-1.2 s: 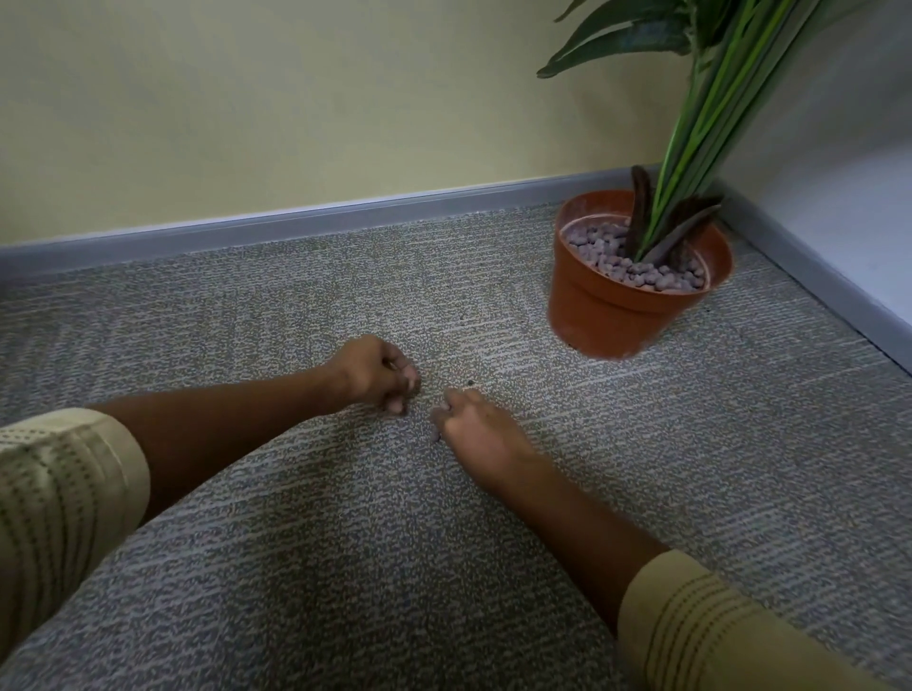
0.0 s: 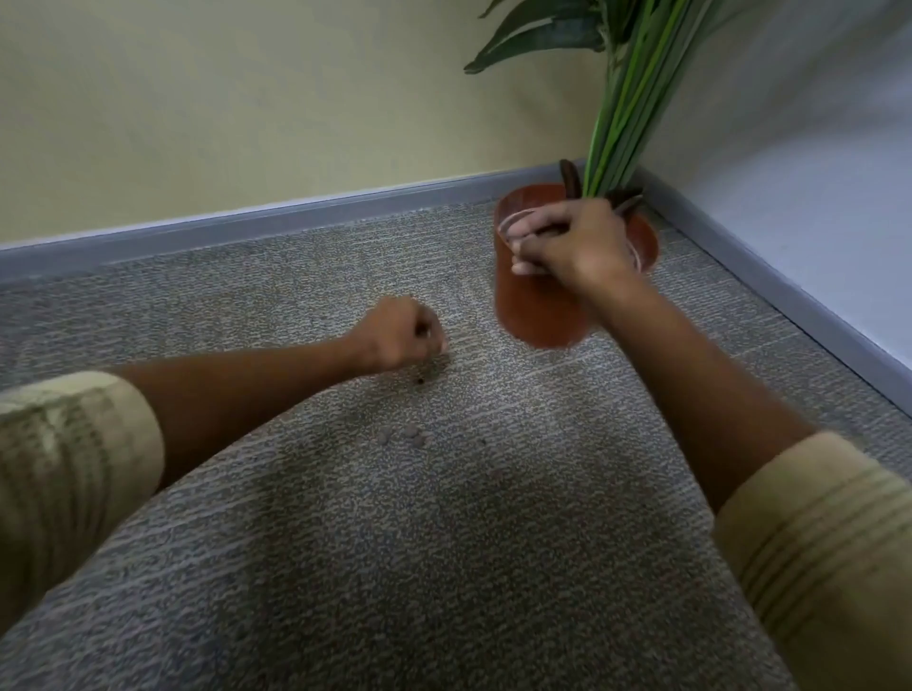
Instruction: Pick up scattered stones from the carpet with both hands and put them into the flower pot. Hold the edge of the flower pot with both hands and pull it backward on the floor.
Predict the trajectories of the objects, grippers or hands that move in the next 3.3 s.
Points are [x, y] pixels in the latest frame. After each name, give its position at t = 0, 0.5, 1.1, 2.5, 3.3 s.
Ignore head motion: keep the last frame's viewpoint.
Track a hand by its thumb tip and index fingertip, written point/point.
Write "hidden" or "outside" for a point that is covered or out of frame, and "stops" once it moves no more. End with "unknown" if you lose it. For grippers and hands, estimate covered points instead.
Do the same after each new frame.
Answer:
small dark stone: [420, 380] [420, 380] [436, 394] hidden hidden
left hand: [439, 356]/[439, 357] [383, 427]/[387, 432] [405, 432]/[424, 425] [545, 269]/[546, 247] unknown
right hand: [523, 247]/[516, 238] [460, 317]/[445, 313] [447, 397]/[437, 403] [589, 261]/[567, 248] unknown

